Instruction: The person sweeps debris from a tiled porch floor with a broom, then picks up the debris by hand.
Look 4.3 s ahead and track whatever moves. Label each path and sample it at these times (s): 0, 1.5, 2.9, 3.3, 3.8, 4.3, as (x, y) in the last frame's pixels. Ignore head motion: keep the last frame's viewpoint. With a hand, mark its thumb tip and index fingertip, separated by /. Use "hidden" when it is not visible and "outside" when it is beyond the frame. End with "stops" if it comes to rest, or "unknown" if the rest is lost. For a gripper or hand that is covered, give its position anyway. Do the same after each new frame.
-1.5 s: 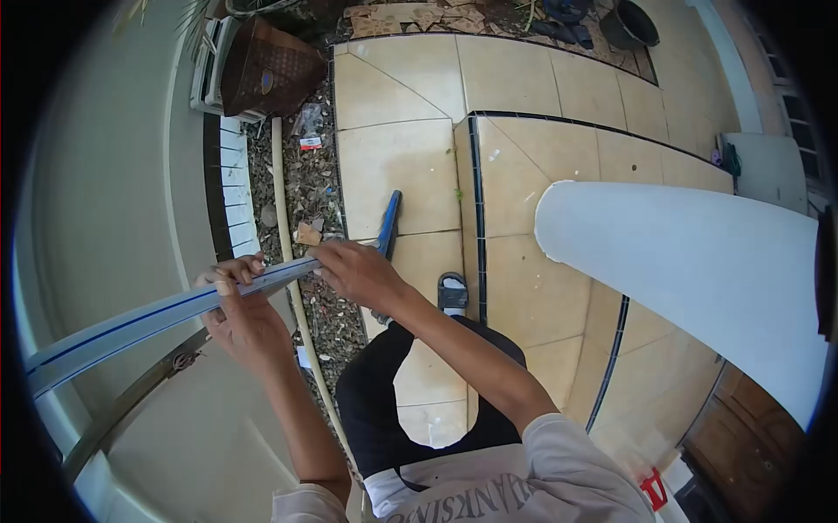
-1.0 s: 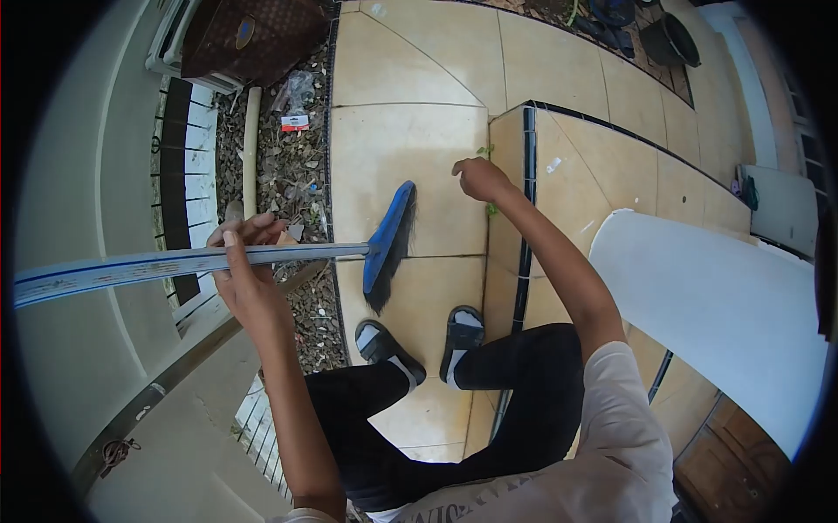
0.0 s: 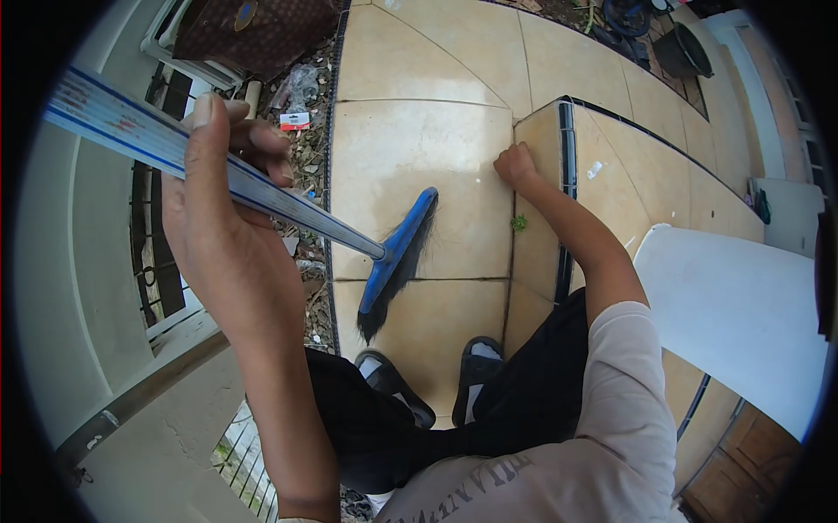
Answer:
blue broom: (268, 196) (452, 105) (288, 158) (266, 291) outside hidden
left hand: (197, 108)/(244, 104) (486, 81)/(471, 106) (340, 99)/(327, 143) (272, 236)/(301, 287) outside unknown
right hand: (507, 167)/(508, 167) (506, 225)/(509, 224) (331, 151)/(334, 161) (415, 212)/(420, 205) unknown

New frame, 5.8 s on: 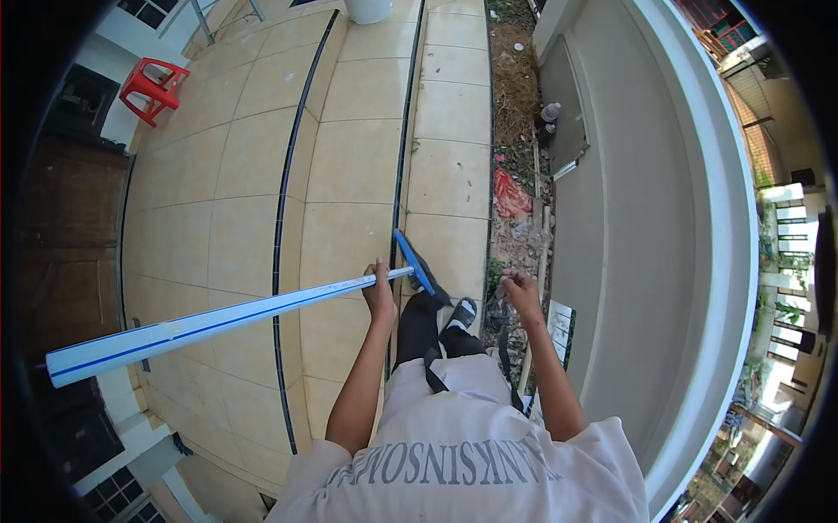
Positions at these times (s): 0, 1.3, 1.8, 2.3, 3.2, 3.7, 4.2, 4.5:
blue broom: (364, 281) (404, 175) (403, 175) (390, 156) (394, 146) stops
small green weed: hidden hidden (408, 208) (427, 169) hidden hidden hidden hidden
left hand: (378, 258)/(384, 275) (405, 158)/(409, 167) (405, 158)/(408, 169) (395, 149)/(393, 155) stops
right hand: (504, 277)/(502, 272) (408, 213)/(409, 210) (409, 208)/(410, 208) (423, 170)/(424, 171) (414, 152)/(414, 149) (419, 143)/(421, 143) (412, 143)/(413, 142) (415, 135)/(416, 137)

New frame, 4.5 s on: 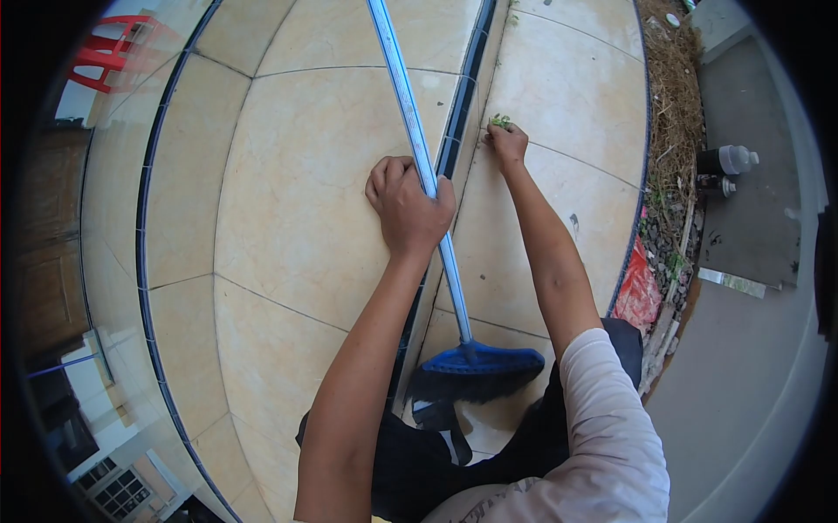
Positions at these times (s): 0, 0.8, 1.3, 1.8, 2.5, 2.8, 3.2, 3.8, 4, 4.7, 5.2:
blue broom: (424, 167) (423, 160) (423, 161) (423, 159) (420, 148) (421, 156) (412, 154) hidden hidden outside outside
right hand: (489, 124)/(489, 127) (488, 151)/(488, 136) (479, 142)/(482, 142) (573, 128)/(566, 127) (473, 167)/(476, 165) (524, 147)/(519, 153) (667, 235)/(675, 225) outside outside (752, 138)/(749, 140) (541, 42)/(538, 43)

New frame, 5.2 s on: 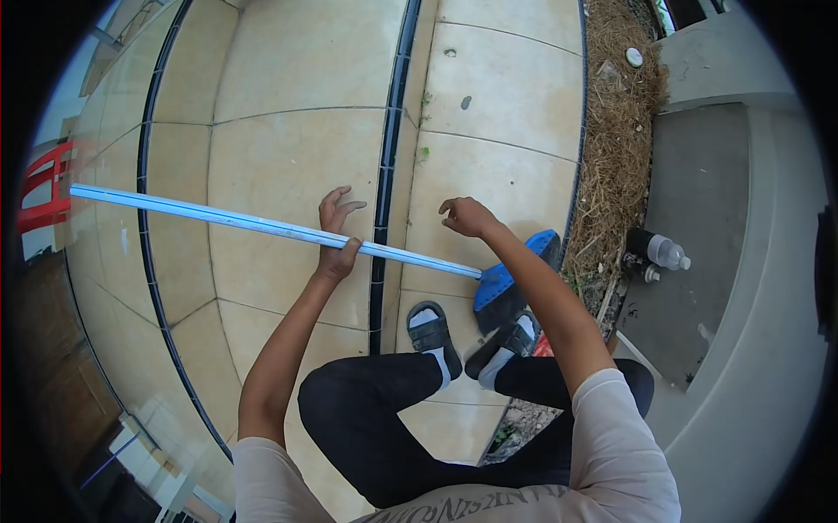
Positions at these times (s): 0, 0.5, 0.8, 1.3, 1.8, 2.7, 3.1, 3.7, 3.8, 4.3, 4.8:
blue broom: (327, 239) (332, 236) (358, 202) (374, 176) (374, 172) (378, 174) stops
small green weed: (423, 154) (423, 154) (423, 154) hidden hidden (422, 144) (571, 125) hidden hidden hidden hidden
left hand: (364, 236)/(362, 206) (366, 234)/(360, 208) (392, 205)/(391, 178) (405, 182)/(404, 161) (408, 180)/(404, 162) stops
right hand: (444, 221)/(444, 211) (410, 226)/(414, 222) (424, 193)/(430, 191) (418, 161)/(421, 157) (421, 157)/(421, 158) (425, 141)/(427, 141) (579, 122)/(567, 114) (418, 164)/(418, 157) (419, 165)/(419, 160) (423, 164)/(423, 164) (594, 151)/(589, 147)

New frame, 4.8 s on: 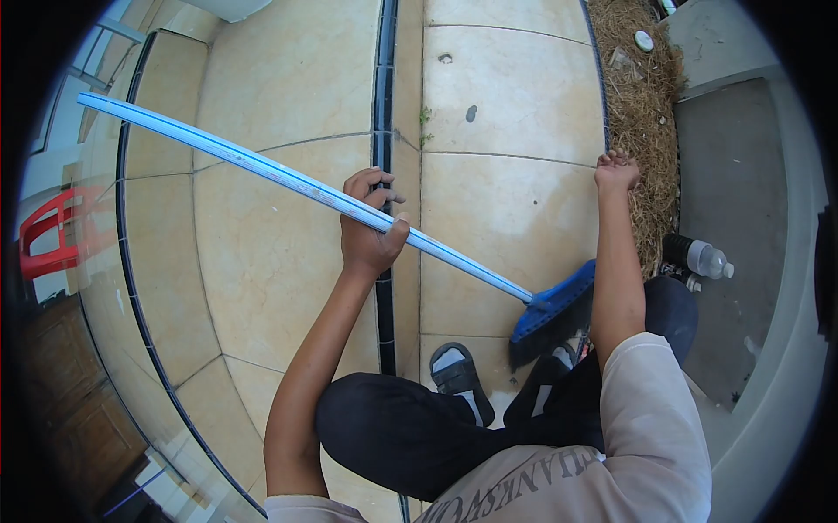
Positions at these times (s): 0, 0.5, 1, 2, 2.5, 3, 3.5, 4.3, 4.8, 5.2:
blue broom: (372, 217) (367, 215) (367, 215) (367, 215) (367, 214) (371, 215) (381, 173) hidden hidden hidden
thin green weed sprig: (426, 115) (426, 115) (426, 115) (420, 120) (607, 123) hidden hidden hidden hidden hidden
left hand: (406, 217)/(396, 203) (411, 213)/(396, 202) (411, 214)/(396, 205) (408, 215)/(395, 205) (407, 220)/(394, 207) (405, 221)/(395, 206) (532, 236)/(503, 210) unknown
right hand: (622, 153)/(616, 150) (425, 144)/(425, 134) (427, 147)/(428, 149) (421, 119)/(421, 116) (607, 124)/(607, 122) (600, 146)/(612, 146) unknown

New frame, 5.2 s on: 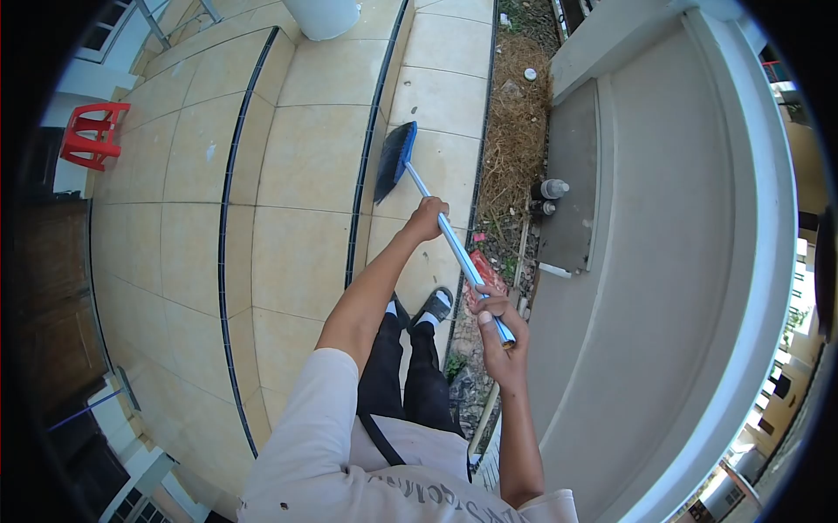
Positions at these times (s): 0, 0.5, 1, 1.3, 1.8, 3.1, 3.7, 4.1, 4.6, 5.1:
blue broom: (443, 222) (507, 269) (534, 256) (498, 324) (529, 365) (496, 215) (529, 55) outside outside outside
left hand: (447, 224)/(444, 219) (502, 274)/(502, 262) (530, 249)/(528, 243) (493, 320)/(492, 314) (530, 367)/(533, 358) (485, 217)/(493, 208) (530, 99)/(529, 91) (522, 7)/outside (547, 12)/(550, 3) (544, 19)/(544, 14)
right hand: (497, 315)/(496, 317) (611, 415)/(614, 400) (540, 374)/(538, 372) (585, 466)/(588, 468) outside (595, 380)/(589, 364) (564, 34)/(556, 28) outside outside outside

